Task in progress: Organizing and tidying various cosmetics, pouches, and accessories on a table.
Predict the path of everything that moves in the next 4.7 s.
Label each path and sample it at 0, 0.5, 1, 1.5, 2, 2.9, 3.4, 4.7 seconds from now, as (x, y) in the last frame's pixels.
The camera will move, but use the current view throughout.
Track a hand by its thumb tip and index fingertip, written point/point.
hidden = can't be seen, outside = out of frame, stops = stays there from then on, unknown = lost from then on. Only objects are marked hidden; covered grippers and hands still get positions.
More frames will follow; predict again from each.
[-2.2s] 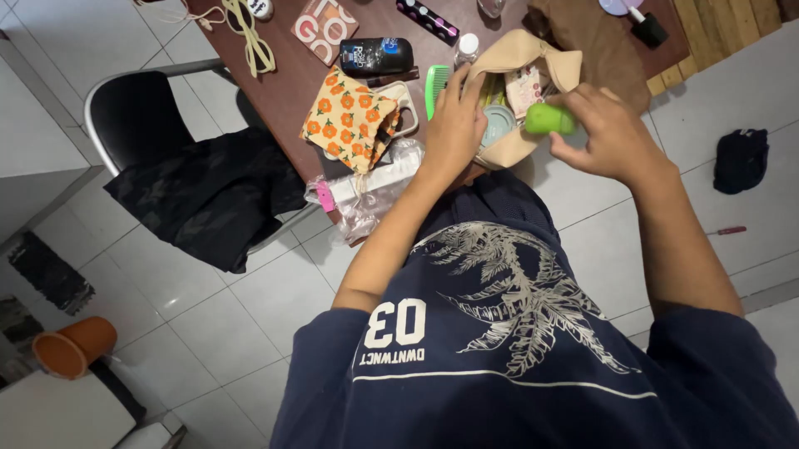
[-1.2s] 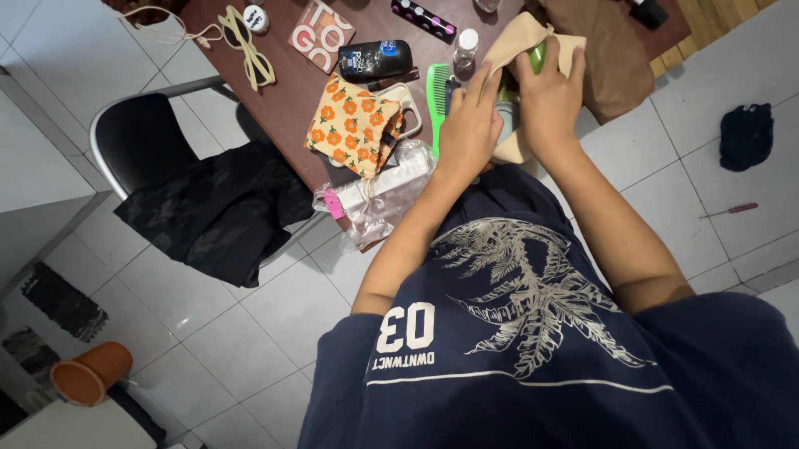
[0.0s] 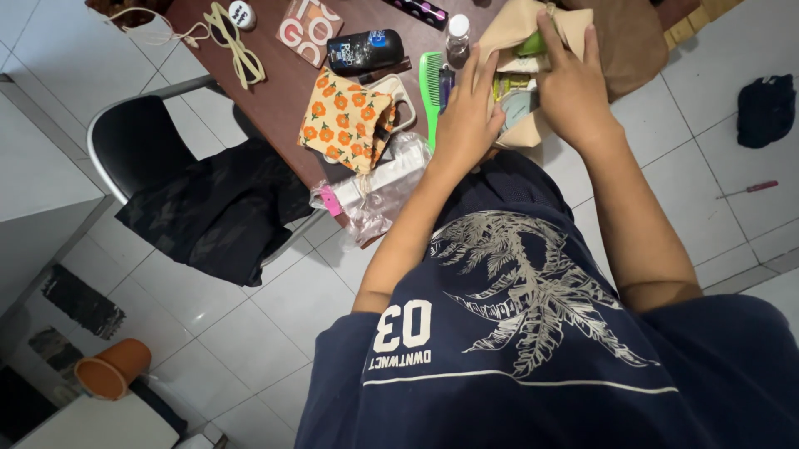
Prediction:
mint round compact: (516, 107) (516, 107) (516, 107) (516, 107) (516, 107) (516, 107) (513, 122) (535, 75)
left hand: (497, 110)/(492, 51) (495, 112)/(499, 54) (498, 112)/(503, 52) (503, 118)/(512, 57) (504, 119)/(515, 58) (505, 126)/(518, 66) (506, 132)/(517, 68) (495, 129)/(513, 67)
right hand: (546, 79)/(547, 78) (540, 75)/(525, 55) (535, 57)/(530, 47) (536, 61)/(543, 52) (538, 63)/(547, 57) (560, 81)/(565, 62) (526, 116)/(530, 102) (552, 93)/(553, 66)

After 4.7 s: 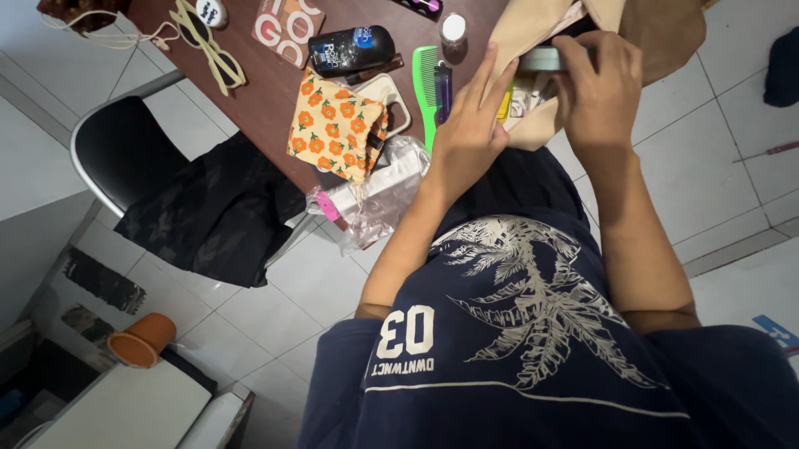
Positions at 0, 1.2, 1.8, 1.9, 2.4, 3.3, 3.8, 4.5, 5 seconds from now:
beige zippered pouch: (543, 56) (539, 48) (497, 49) stops
mint round compact: (541, 60) (514, 89) (514, 89) (514, 89) (514, 89) hidden hidden hidden hidden
orange floral drawstring pouch: (337, 125) (337, 125) (313, 120) (297, 125) (293, 126) (291, 130) (282, 121) (308, 93) (293, 109)
black cosmetic tube: hidden hidden (328, 155) (319, 152) (286, 140) (291, 139) (280, 163) hidden hidden
left hand: (495, 126)/(513, 59) (477, 139)/(489, 86) (307, 171)/(287, 162) (281, 174)/(265, 165) (258, 187)/(237, 159) (263, 188)/(232, 150) (258, 185)/(224, 146) (257, 186)/(215, 148) (258, 187)/(211, 147)
right hand: (560, 82)/(561, 52) (564, 88)/(543, 80) (372, 164)/(353, 154) (329, 181)/(310, 173) (309, 165)/(297, 158) (292, 142)/(292, 136) (297, 186)/(283, 176) (310, 136)/(304, 121) (274, 164)/(260, 149)

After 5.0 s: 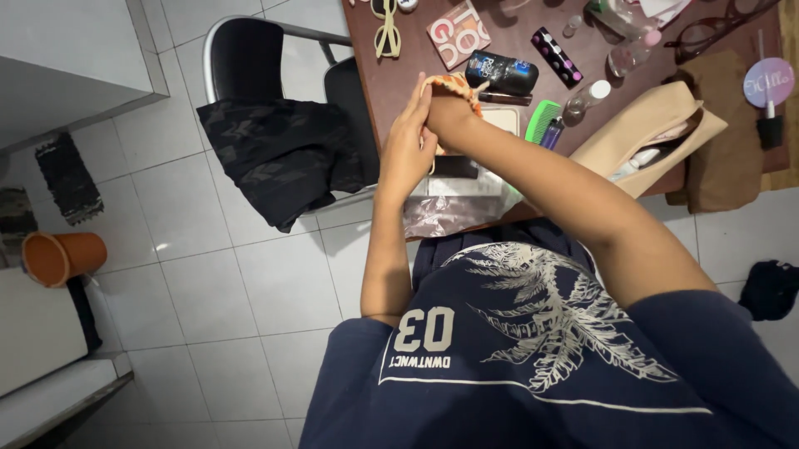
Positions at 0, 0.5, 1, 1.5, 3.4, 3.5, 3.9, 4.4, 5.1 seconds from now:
orange floral drawstring pouch: (452, 97) (453, 109) (453, 107) (452, 107) (444, 109) (450, 109) (464, 115) (440, 119) (432, 123)
black cosmetic tube: hidden (453, 125) (453, 122) (453, 122) (452, 128) (457, 127) (478, 128) hidden hidden
pink cosmetic tube: hidden (523, 58) (511, 3) hidden (509, 32) stops
black polka-dot tube: (557, 57) (557, 57) (557, 57) (557, 57) hidden hidden (451, 120) (441, 128) (434, 132)
purple lighter: (552, 133) (552, 133) (552, 133) (552, 133) (552, 133) (552, 133) hidden hidden (564, 109)
slim brown makeup pencil: (506, 99) (506, 99) (506, 99) (497, 80) hidden hidden hidden hidden hidden
left hand: (425, 132)/(429, 75) (429, 128)/(431, 74) (429, 132)/(428, 75) (426, 133)/(426, 80) (421, 128)/(415, 68) (426, 127)/(422, 68) (438, 134)/(431, 73) (419, 137)/(405, 83) (409, 140)/(396, 88)
right hand: (425, 126)/(420, 108) (523, 47)/(529, 43) (525, 18)/(509, 10) (501, 46)/(501, 46) unknown

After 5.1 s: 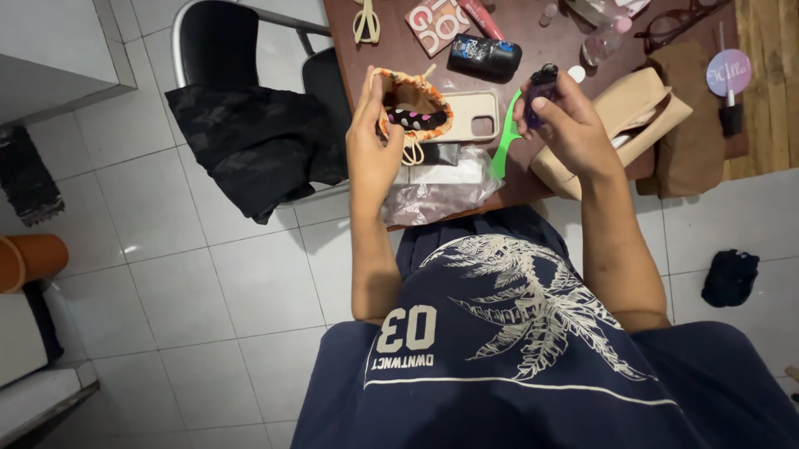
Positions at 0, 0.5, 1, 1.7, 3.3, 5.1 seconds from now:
orange floral drawstring pouch: (413, 106) (407, 108) (406, 110) (404, 111) (375, 116) (397, 120)
black polka-dot tube: (416, 118) (411, 120) (411, 123) (409, 124) (370, 115) (393, 127)
purple lighter: (541, 95) (599, 75) (625, 63) (628, 58) hidden outside
left hand: (391, 125)/(376, 70) (385, 128)/(372, 75) (382, 130)/(369, 77) (379, 131)/(366, 77) (364, 145)/(337, 95) (381, 152)/(356, 92)
right hand: (537, 102)/(527, 89) (629, 44)/(578, 106) (656, 35)/(605, 94) (651, 28)/(609, 86) unknown

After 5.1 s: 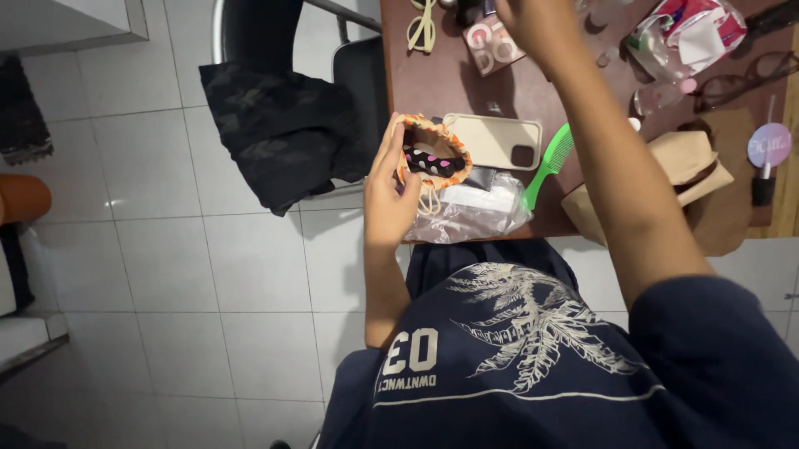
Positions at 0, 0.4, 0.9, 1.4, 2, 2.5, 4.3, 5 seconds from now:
orange floral drawstring pouch: (433, 151) (444, 141) (446, 148) (447, 159) (481, 157) (485, 162) (387, 169) (417, 161)
black polka-dot tube: (432, 162) (443, 154) (442, 165) (442, 170) (468, 173) (489, 175) (396, 163) (428, 158)
pink TO GO palette: hidden (483, 42) (487, 56) (530, 107) (471, 153) (482, 153) (370, 170) (402, 157)
left hand: (411, 177)/(400, 117) (412, 164)/(419, 106) (412, 173)/(437, 121) (416, 168)/(439, 114) (464, 178)/(478, 122) (466, 174)/(478, 122) (364, 191)/(349, 144) (386, 177)/(384, 129)

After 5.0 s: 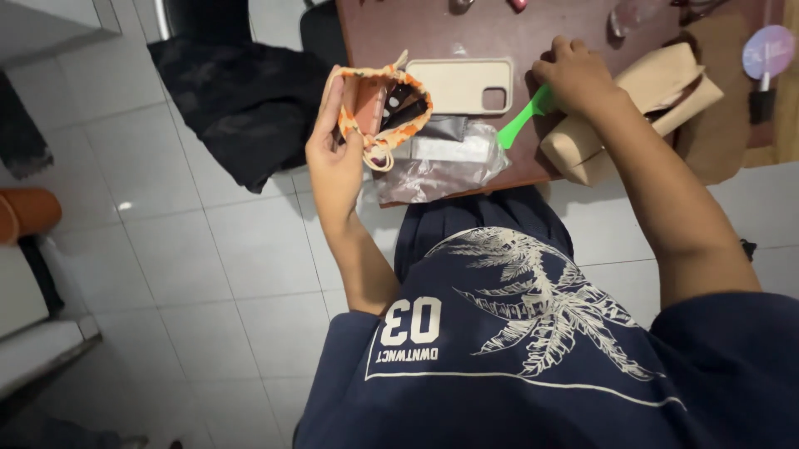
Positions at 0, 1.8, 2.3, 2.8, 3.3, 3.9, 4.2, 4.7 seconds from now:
orange floral drawstring pouch: (383, 107) (462, 108) (461, 104) (460, 112) (468, 105) (464, 101) (467, 102) (469, 95)
black polka-dot tube: (395, 102) (471, 109) (475, 113) (478, 117) (482, 121) (480, 114) (483, 116) (488, 110)
pink TO GO palette: (365, 104) (445, 106) (446, 106) (447, 105) (448, 105) (445, 99) (448, 102) hidden
green comb: (527, 115) (528, 31) stops
clear spray bottle with white nozzle: hidden hidden (472, 99) (447, 116) (459, 107) (458, 101) (461, 102) (466, 96)
round lilac mirror: (760, 60) (760, 60) (760, 60) (760, 60) (725, 66) (726, 62) (738, 59) (498, 73)
left hand: (353, 130)/(341, 76) (432, 121)/(438, 72) (442, 116)/(445, 67) (441, 112)/(451, 67) (434, 112)/(448, 69) (428, 114)/(442, 67) (430, 114)/(443, 70) (439, 109)/(451, 56)
right hand: (551, 87)/(538, 69) outside (495, 99)/(492, 75) (456, 131)/(451, 113) (736, 62)/(764, 54) (709, 61)/(767, 51) (755, 42)/(795, 34) (529, 72)/(532, 63)

